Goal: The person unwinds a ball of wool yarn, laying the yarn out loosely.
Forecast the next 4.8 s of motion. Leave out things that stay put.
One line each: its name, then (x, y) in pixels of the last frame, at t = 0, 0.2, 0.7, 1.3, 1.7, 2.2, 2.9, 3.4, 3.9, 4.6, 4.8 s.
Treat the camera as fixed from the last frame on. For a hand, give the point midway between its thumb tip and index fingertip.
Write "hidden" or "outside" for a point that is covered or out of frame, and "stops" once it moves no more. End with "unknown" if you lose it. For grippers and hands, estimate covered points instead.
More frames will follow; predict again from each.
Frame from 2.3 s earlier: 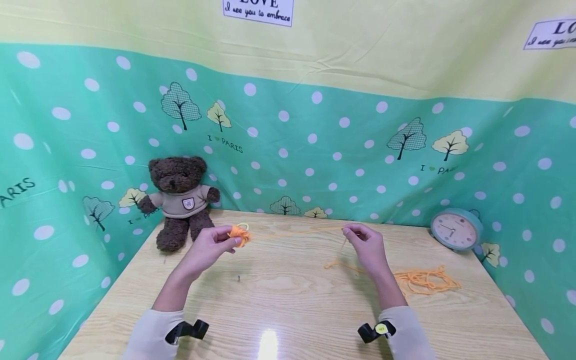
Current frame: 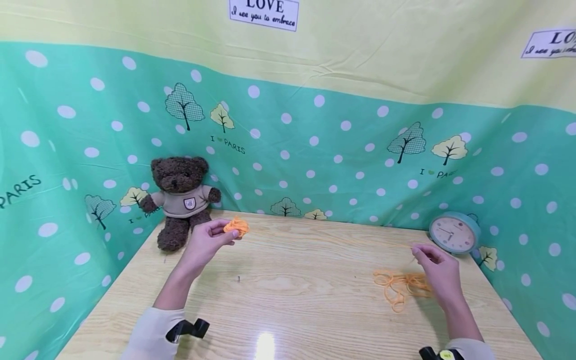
left hand: (234, 230) (233, 230) (228, 229) (225, 227) (222, 225) stops
right hand: (414, 248) (419, 249) (438, 250) (463, 260) (471, 271) (467, 277) (441, 248) (354, 236) (299, 243) (259, 241) (264, 237)

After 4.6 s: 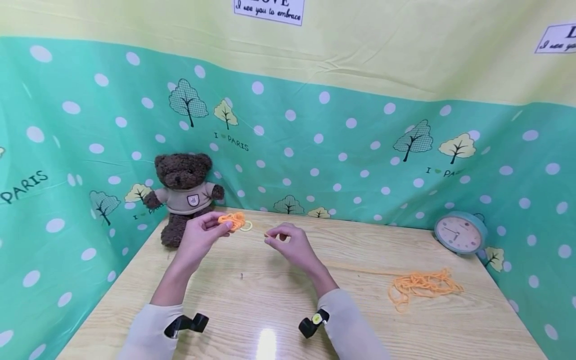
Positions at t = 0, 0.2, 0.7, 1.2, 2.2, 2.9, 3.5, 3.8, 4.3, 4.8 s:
right hand: (262, 239) (267, 236) (295, 229) (322, 227) (369, 224) (405, 224) (438, 226) (450, 228) (469, 235) (487, 245)

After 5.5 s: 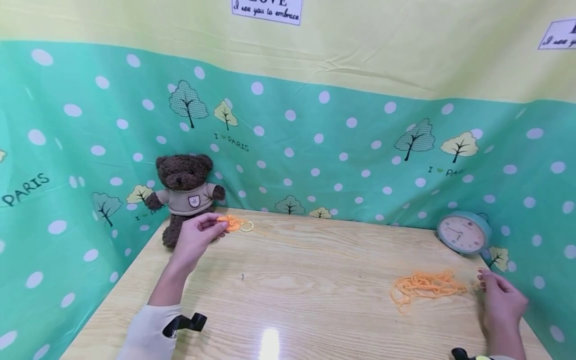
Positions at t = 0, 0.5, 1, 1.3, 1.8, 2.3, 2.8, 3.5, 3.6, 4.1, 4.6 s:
right hand: (483, 269) (480, 267) (431, 235) (378, 224) (309, 226) (278, 228) (256, 236) (287, 226) (295, 224) (329, 222) (376, 218)

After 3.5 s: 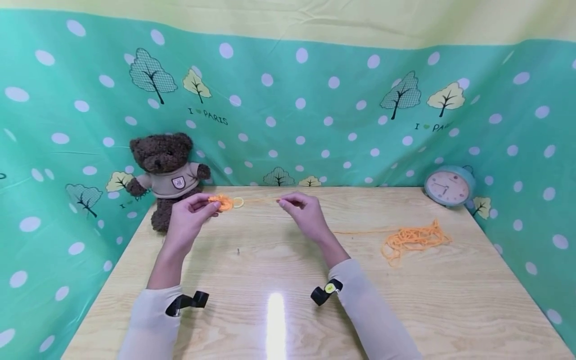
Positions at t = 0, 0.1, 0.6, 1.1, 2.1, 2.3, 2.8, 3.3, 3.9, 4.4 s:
right hand: (275, 202) (283, 199) (317, 194) (363, 186) (437, 194) (447, 195) (464, 200) (479, 209) (457, 219) (454, 216)

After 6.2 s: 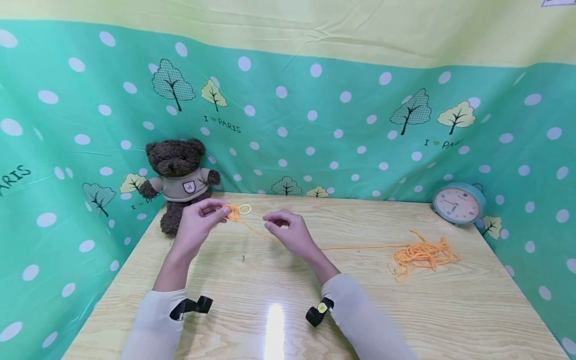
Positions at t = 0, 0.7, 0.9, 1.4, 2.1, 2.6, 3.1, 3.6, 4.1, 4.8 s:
right hand: (261, 223) (245, 231) (247, 232) (265, 225) (295, 215) (316, 208) (338, 206) (359, 204) (380, 203) (415, 206)

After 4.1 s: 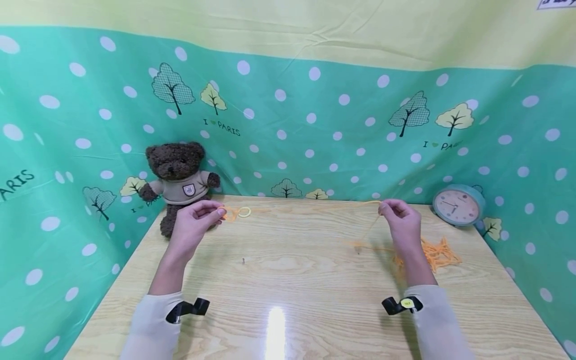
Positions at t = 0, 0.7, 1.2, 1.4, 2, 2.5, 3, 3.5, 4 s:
orange wool yarn: (231, 214) (230, 213) (230, 212) (230, 213) (229, 213) (226, 212) (226, 213) (423, 256) (422, 256)
right hand: (380, 204) (414, 207) (436, 211) (442, 212) (463, 223) (477, 232) (470, 239) (472, 245) (469, 246)

